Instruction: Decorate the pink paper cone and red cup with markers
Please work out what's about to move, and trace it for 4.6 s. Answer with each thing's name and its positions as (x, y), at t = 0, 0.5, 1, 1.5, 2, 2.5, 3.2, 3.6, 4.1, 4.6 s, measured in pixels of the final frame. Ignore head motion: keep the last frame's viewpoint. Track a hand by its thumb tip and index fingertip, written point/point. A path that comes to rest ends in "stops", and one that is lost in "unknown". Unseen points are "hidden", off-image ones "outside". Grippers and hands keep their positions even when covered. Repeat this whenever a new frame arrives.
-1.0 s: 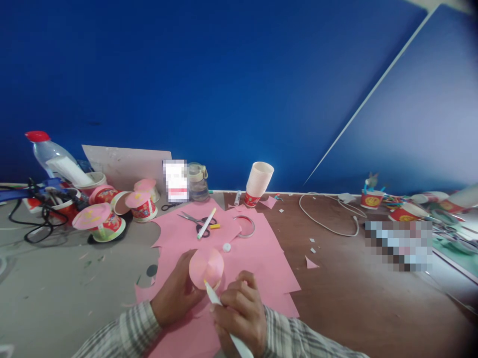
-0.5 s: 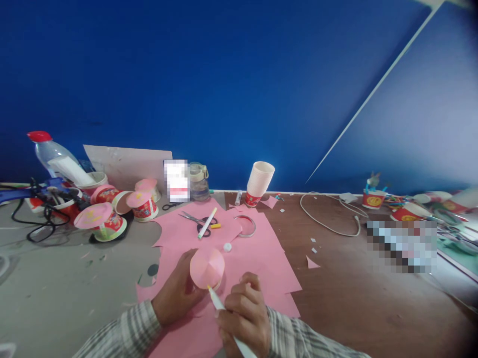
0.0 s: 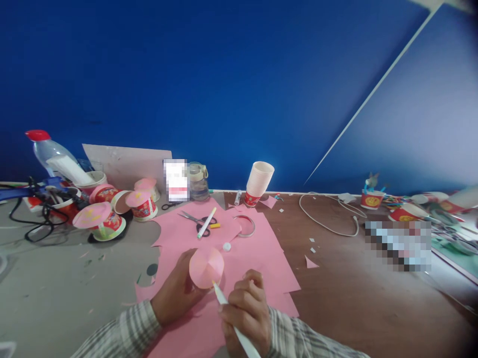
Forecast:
right hand: (225, 308)/(223, 315) (222, 308)/(219, 314) (223, 310)/(220, 317) (222, 309)/(218, 318) (215, 310)/(212, 314) (225, 311)/(222, 316) (225, 307)/(221, 308) (228, 307)/(222, 309) (225, 314)/(219, 319) (225, 308)/(221, 309)

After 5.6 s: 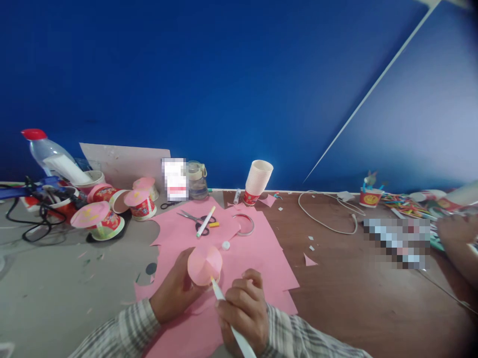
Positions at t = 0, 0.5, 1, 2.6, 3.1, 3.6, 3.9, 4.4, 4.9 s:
red paper cup with pink cone top: (205, 266) (202, 264) (196, 259) (199, 265) (197, 269) (192, 269) (185, 261) (194, 267) (194, 265)
white marker with yellow tip: (232, 317) (238, 313) (246, 244) (246, 235) (247, 236) (247, 237) (245, 237) (240, 240) (248, 236)
left hand: (209, 281)/(205, 251) (208, 279)/(202, 249) (204, 273)/(197, 246) (190, 265)/(196, 248) (181, 263)/(193, 253) (175, 257)/(198, 250) (166, 246)/(195, 246) (178, 262)/(193, 253) (181, 258)/(196, 248)
right hand: (223, 305)/(219, 310) (224, 306)/(220, 296) (240, 244)/(238, 227) (234, 236)/(236, 223) unknown

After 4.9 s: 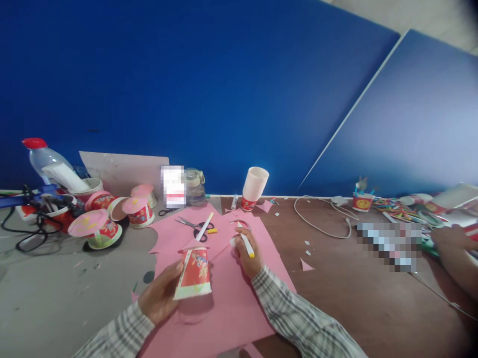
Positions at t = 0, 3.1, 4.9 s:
red paper cup with pink cone top: (193, 272) (200, 268) (207, 269)
white marker with yellow tip: (246, 243) (241, 227) (193, 292)
white marker with green tip: (204, 227) hidden (170, 269)
left hand: (180, 266)/(196, 255) (199, 279)/(196, 251) (169, 284)/(182, 262)
right hand: (237, 238)/(235, 231) (233, 226)/(229, 219) (180, 312)/(171, 326)

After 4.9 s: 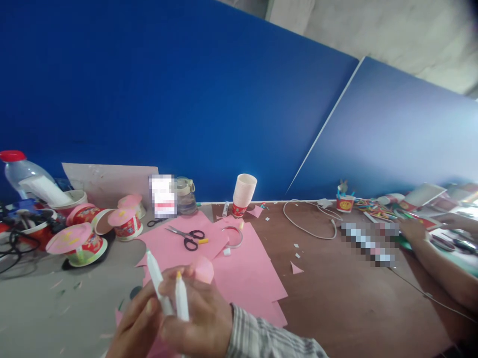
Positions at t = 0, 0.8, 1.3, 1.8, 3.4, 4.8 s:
white marker with yellow tip: (181, 303) (176, 281) (166, 275) (181, 294) (183, 297) (214, 227)
white marker with green tip: (158, 281) (156, 292) (147, 281) (160, 296) (161, 300) (154, 272)
bright yellow marker cap: (203, 241) (203, 241) (202, 241) (219, 229) hidden (216, 209)
left hand: (157, 297)/(170, 274) (179, 294)/(176, 295) (163, 281)/(174, 262) (180, 298)/(192, 289) (183, 302)/(196, 297) (158, 282)/(174, 267)
right hand: (167, 326)/(158, 342) (193, 297)/(164, 279) (195, 232)/(194, 229) (219, 225)/(219, 226) unknown

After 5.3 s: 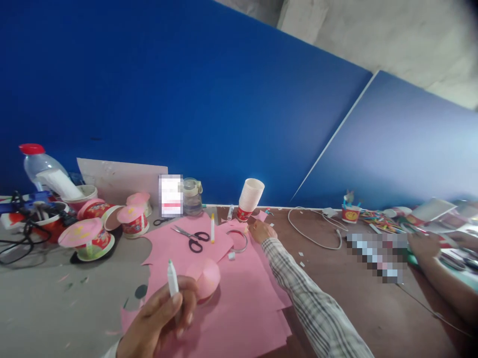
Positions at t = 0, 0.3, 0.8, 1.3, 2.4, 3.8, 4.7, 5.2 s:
white marker with green tip: (173, 284) (196, 303) (201, 308) (204, 313) (209, 318) (235, 311) (240, 294) (239, 311)
pale yellow marker cap: hidden (244, 226) (239, 234) (227, 258) (228, 278) (250, 252) stops
left hand: (179, 296)/(193, 285) (201, 320)/(213, 319) (208, 322)/(217, 321) (212, 326)/(220, 327) (214, 337)/(226, 338) unknown
right hand: (254, 213)/(254, 211) (246, 213)/(245, 212) (237, 227)/(234, 228) (227, 260)/(222, 250) (228, 263)/(222, 276) (221, 296)/(214, 291) (227, 288)/(231, 278) (224, 304)/(224, 293)

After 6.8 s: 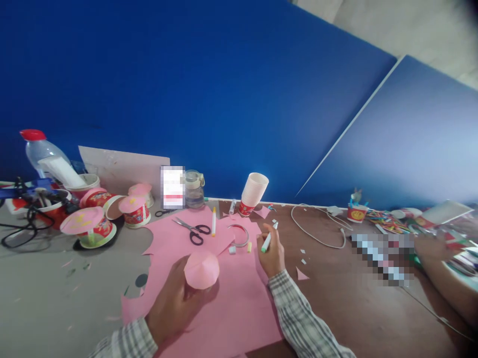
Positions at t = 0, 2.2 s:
left hand: (207, 286)/(201, 257) (168, 259)/(171, 237)

